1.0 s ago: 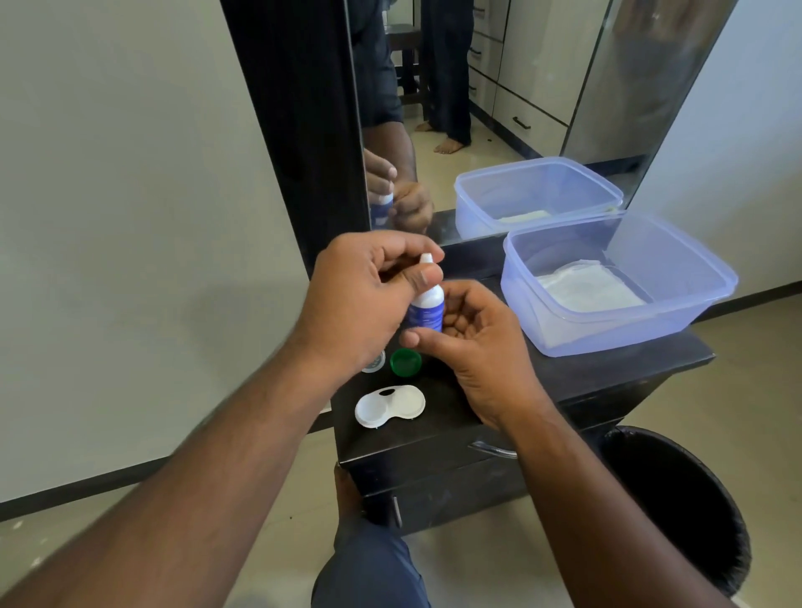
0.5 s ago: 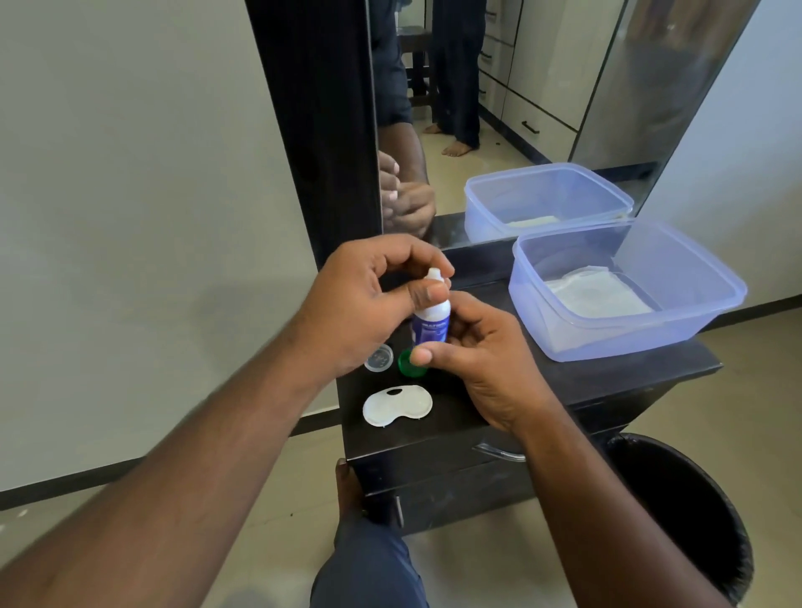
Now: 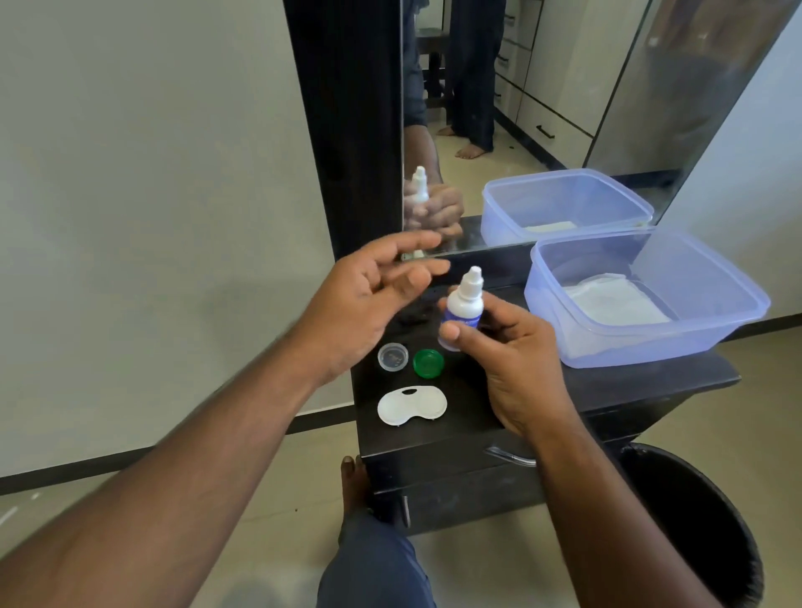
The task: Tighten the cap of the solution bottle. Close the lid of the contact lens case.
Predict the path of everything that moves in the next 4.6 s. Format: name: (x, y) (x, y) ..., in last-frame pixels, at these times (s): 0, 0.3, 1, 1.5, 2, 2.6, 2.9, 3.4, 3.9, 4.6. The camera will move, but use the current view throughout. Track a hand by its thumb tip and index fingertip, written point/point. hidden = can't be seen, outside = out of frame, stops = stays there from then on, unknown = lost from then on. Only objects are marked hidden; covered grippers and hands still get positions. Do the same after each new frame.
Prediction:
clear lens case lid: (393, 357) (389, 357) (381, 335) (393, 398) (393, 405) stops
green lens case lid: (429, 364) (429, 364) (429, 364) (429, 364) (429, 364) (429, 364) (429, 364) (429, 364) (429, 364) (472, 382)
left hand: (431, 282)/(443, 250) (397, 356)/(418, 315) (400, 350)/(403, 325) (410, 414)/(399, 389) (408, 423)/(396, 400) (423, 429)/(405, 389) (388, 422)/(394, 391) (399, 431)/(401, 391) (405, 430)/(403, 399) (412, 431)/(408, 402)
right hand: (440, 332)/(447, 296) (439, 327)/(456, 289) (444, 391)/(446, 356) (433, 424)/(425, 375) (431, 421)/(422, 379) (432, 418)/(420, 378) (432, 416)/(420, 377) (430, 418)/(420, 379) (433, 416)/(419, 377) (469, 404)/(485, 402)

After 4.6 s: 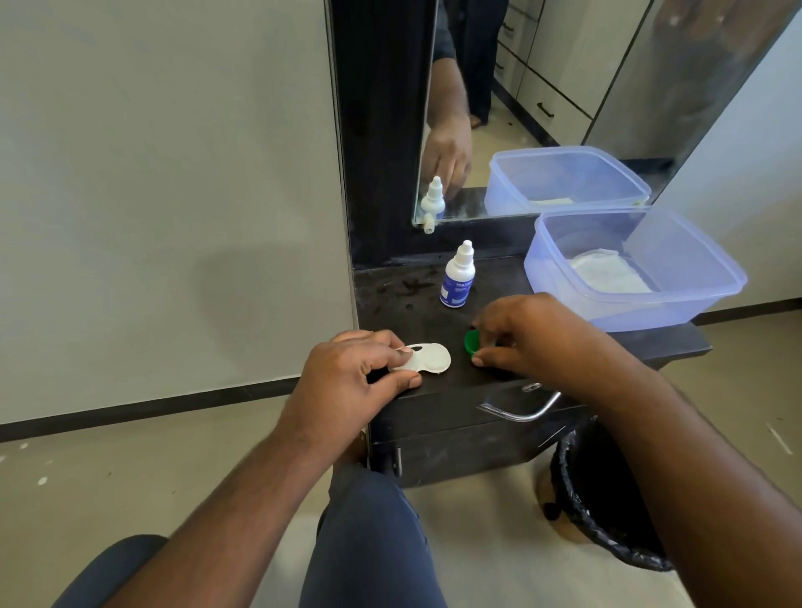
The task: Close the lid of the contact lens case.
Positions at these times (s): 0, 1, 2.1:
green lens case lid: (474, 341) (435, 356) (433, 358)
right hand: (470, 360)/(485, 358) (437, 376)/(431, 344) (432, 382)/(415, 338)

